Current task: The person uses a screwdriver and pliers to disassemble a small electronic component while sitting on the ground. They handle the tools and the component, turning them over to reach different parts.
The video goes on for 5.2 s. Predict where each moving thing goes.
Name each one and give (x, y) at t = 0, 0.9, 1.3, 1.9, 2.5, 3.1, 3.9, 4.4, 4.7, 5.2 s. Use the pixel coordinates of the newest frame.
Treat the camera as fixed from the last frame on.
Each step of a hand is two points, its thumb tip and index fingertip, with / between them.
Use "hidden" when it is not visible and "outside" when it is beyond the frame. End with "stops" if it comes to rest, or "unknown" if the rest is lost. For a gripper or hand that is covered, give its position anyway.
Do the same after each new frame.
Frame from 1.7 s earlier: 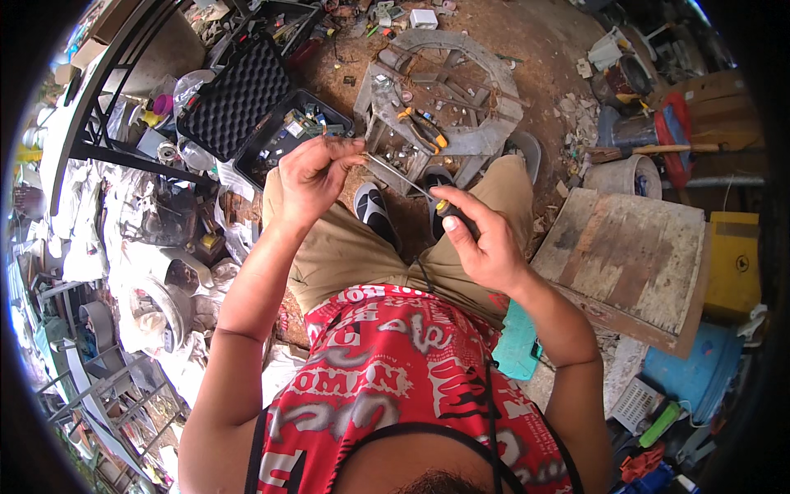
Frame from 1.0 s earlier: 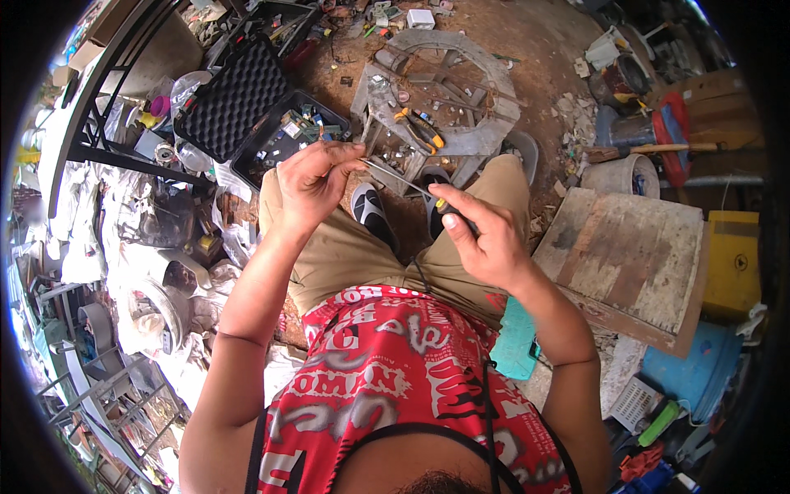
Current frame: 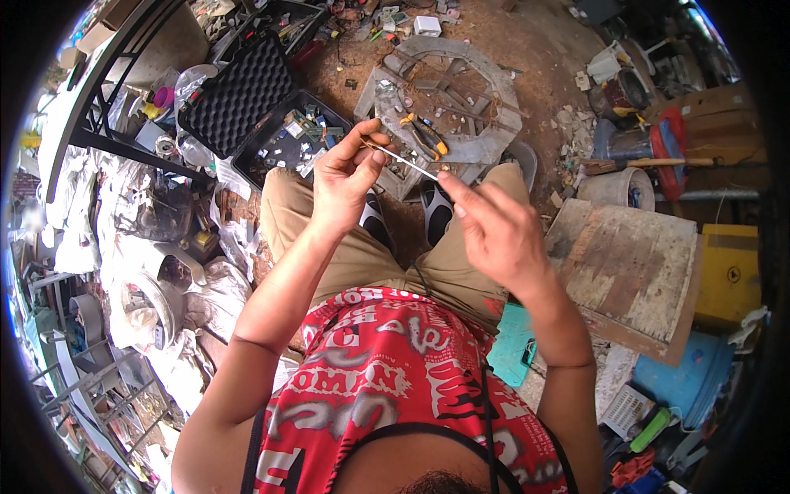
yellow and black screwdriver: (434, 178) (435, 184) (434, 180) (404, 170) (416, 165) (417, 164) (421, 158) (414, 160) (413, 148) (412, 147)
small gold electronic component: (368, 142) (360, 139) (364, 141) (356, 125) (349, 126) (346, 121) (359, 123) (357, 123) (351, 110) (353, 109)
left hand: (379, 155)/(376, 124) (350, 148)/(360, 116) (360, 149)/(363, 122) (358, 129)/(354, 117) (330, 125)/(343, 108) (333, 128)/(342, 103) (355, 130)/(355, 104) (360, 131)/(352, 101) (360, 121)/(338, 84) (365, 114)/(350, 88)
right hand: (463, 211)/(446, 176) (468, 218)/(451, 184) (468, 213)/(451, 181) (427, 219)/(409, 175) (443, 203)/(427, 167) (451, 206)/(429, 167) (452, 195)/(432, 158) (440, 193)/(423, 158) (439, 189)/(422, 150) (442, 188)/(422, 150)

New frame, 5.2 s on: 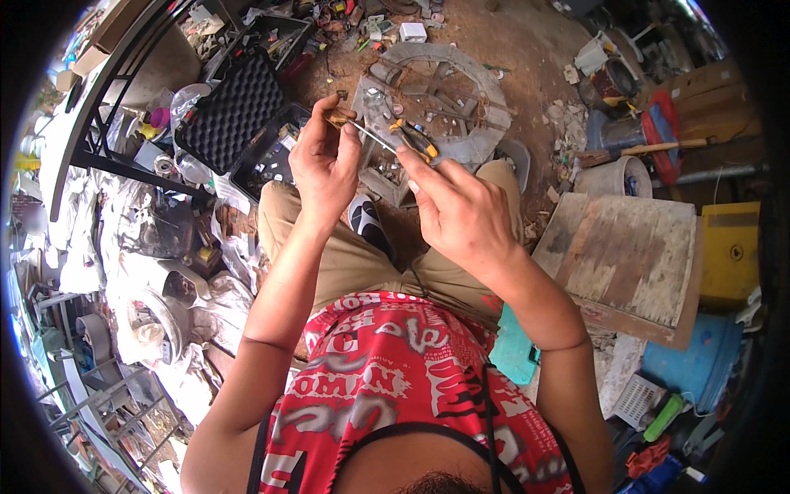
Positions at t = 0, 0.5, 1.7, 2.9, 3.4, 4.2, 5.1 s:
yellow and black screwdriver: (395, 149) (401, 154) (397, 148) (402, 145) (441, 115) (468, 134) (453, 130)
orange and black pliers: (412, 136) (412, 136) (412, 136) (412, 136) (412, 136) (412, 136) (432, 131)
small gold electronic component: (338, 117) (341, 118) (343, 107) (345, 104) (320, 154) (349, 154) (348, 160)
left hand: (350, 122)/(335, 98) (340, 122)/(344, 101) (348, 111)/(352, 90) (346, 113)/(349, 92) (319, 163)/(321, 143) (347, 162)/(349, 145) (336, 166)/(349, 147)
right hand: (427, 187)/(405, 151) (433, 194)/(413, 156) (429, 189)/(404, 151) (432, 182)/(413, 149) (438, 118)/(438, 104) (472, 139)/(473, 129) (446, 134)/(432, 144)

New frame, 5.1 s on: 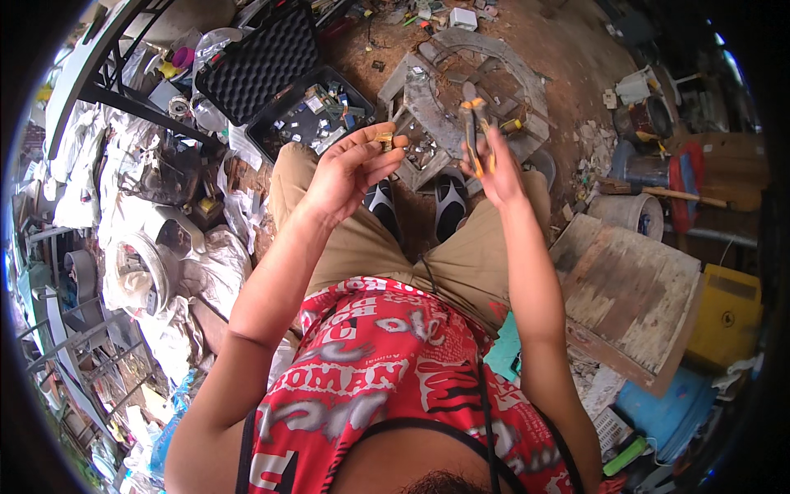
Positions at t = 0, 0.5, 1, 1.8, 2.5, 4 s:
orange and black pliers: (475, 127) (462, 169) (461, 175) (455, 179) (516, 139) (453, 131)
small gold electronic component: (385, 140) (407, 142) (411, 153) (416, 148) (388, 123) (396, 141)
left hand: (372, 144)/(389, 126) (401, 150)/(410, 129) (408, 165)/(412, 133) (409, 159)/(409, 126) (385, 127)/(392, 131) (389, 144)/(395, 148)
right hand: (490, 134)/(472, 140) (493, 206)/(486, 175) (486, 209)/(481, 189) (473, 223)/(465, 224) (514, 185)/(506, 177) (445, 161)/(460, 139)

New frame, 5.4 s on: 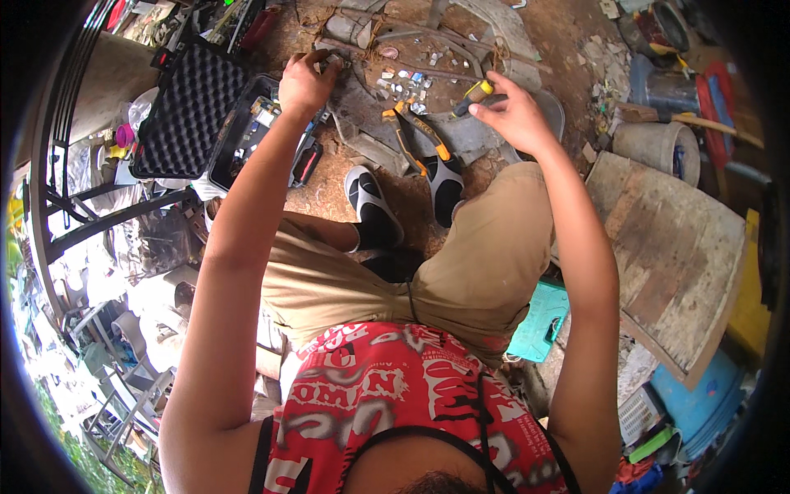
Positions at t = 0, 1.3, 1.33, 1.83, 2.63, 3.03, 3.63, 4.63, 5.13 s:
yellow and black screwdriver: (464, 106) (455, 107) (455, 107) (457, 117) (380, 80) (377, 78) (367, 70) (366, 73) (361, 73)
small green circuit board with metal shield: hidden (337, 106) (338, 106) (346, 117) (359, 113) stops
left hand: (339, 62)/(320, 53) (337, 111)/(325, 103) (338, 112)/(326, 104) (352, 124)/(341, 125) (364, 115)/(358, 108) (362, 115)/(355, 106) (368, 111)/(359, 102) (370, 114)/(359, 104) (368, 115)/(353, 107)
right hand: (473, 108)/(491, 74) (465, 116)/(482, 76) (463, 116)/(481, 76) (457, 110)/(475, 82) (361, 88)/(366, 39) (355, 89)/(357, 42) (343, 85)/(342, 40) (339, 88)/(336, 42) (338, 92)/(331, 46)

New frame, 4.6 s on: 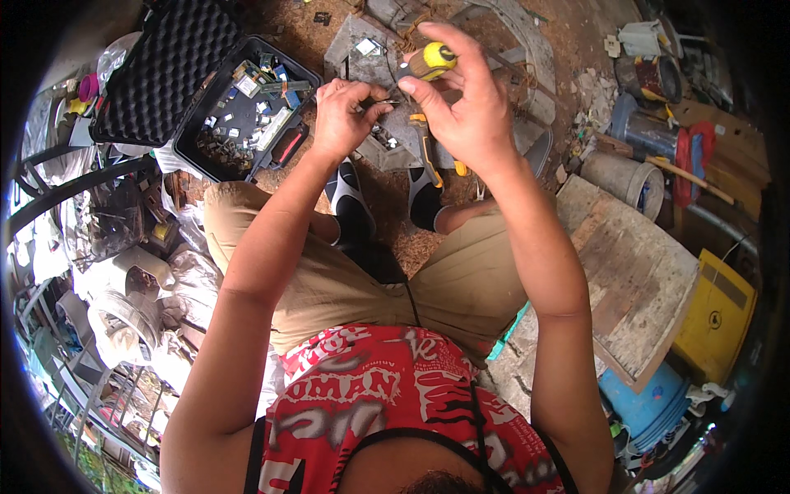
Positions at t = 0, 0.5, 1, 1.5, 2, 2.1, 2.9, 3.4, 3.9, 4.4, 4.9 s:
yellow and black screwdriver: (417, 70) (410, 69) (404, 68) (395, 68) (409, 77) (410, 76) (422, 81) (414, 82) (412, 190) (453, 349) (442, 352)
orange and black pliers: (427, 140) (427, 140) (427, 140) (427, 140) (427, 140) (432, 133) (431, 106) (459, 122) (441, 139) stops
small green circuit board with metal shield: (378, 104) (376, 103) (375, 103) hidden hidden hidden hidden hidden hidden (330, 272) (337, 295)
left hand: (390, 109)/(380, 96) (388, 109)/(375, 97) (390, 108)/(379, 94) (391, 107)/(374, 97) (394, 105)/(378, 103) (395, 103)/(378, 102) (396, 104)/(380, 101) (398, 107)/(379, 104) (367, 146)/(354, 143) (342, 271)/(342, 261) (327, 290)/(327, 292)
right hand: (403, 84)/(422, 32) (400, 87)/(413, 34) (393, 87)/(400, 30) (384, 90)/(387, 32) (431, 148)/(477, 102) (429, 166)/(463, 124) (472, 152)/(505, 99) (451, 142)/(482, 118) (465, 196)/(467, 134) (474, 365)/(471, 335) (445, 362)/(449, 347)

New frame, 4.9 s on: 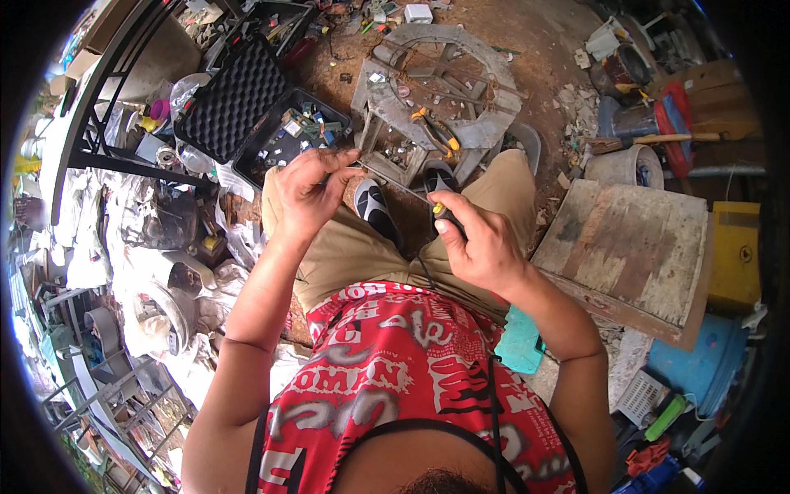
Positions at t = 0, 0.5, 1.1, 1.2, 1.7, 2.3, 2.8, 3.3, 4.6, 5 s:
yellow and black screwdriver: (433, 205) (443, 196) (440, 200) (436, 203) (435, 197) (421, 188) (496, 123) (443, 129) (561, 178) (570, 177)
small green circuit board with metal shield: (355, 165) (358, 167) (362, 169) (359, 166) (358, 155) (359, 155) (382, 153) (392, 169) hidden hidden
left hand: (350, 166)/(349, 156) (355, 168)/(345, 165) (349, 168)/(347, 169) (342, 164)/(346, 163) (352, 178)/(354, 134) (362, 168)/(357, 131) (371, 170)/(377, 131) (386, 177)/(389, 142) (352, 93)/(355, 93) (359, 81)/(363, 73)
right hand: (441, 222)/(436, 194) (457, 215)/(446, 184) (452, 215)/(445, 189) (443, 218)/(438, 193) (443, 215)/(438, 184) (443, 212)/(425, 181) (477, 141)/(478, 117) (425, 150)/(433, 126) (549, 167)/(557, 174) (562, 171)/(564, 171)

